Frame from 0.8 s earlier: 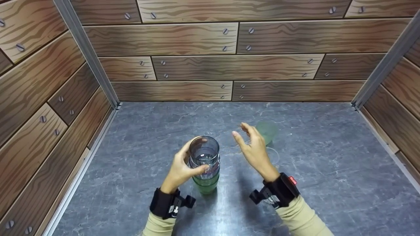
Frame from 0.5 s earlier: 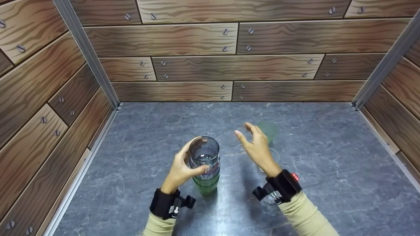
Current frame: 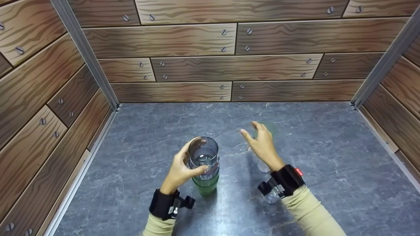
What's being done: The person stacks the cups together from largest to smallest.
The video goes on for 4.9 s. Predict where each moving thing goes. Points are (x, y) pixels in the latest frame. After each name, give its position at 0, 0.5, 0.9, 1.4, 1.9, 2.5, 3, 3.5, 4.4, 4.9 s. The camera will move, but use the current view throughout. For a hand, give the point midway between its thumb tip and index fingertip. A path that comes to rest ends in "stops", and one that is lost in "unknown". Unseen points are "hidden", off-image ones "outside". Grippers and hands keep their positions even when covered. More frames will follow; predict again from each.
right hand: (252, 129) (255, 129) (259, 127) (266, 126) (269, 128) (272, 133) stops

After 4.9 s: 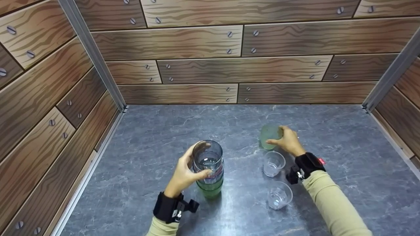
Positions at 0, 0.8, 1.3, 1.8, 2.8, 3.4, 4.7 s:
translucent green plastic cup: (271, 136) (271, 136) (271, 136) (269, 135) (260, 135) (253, 138) (249, 140)
right hand: (278, 136) (278, 135) (277, 135) (276, 134) (266, 136) (261, 138) (256, 140)

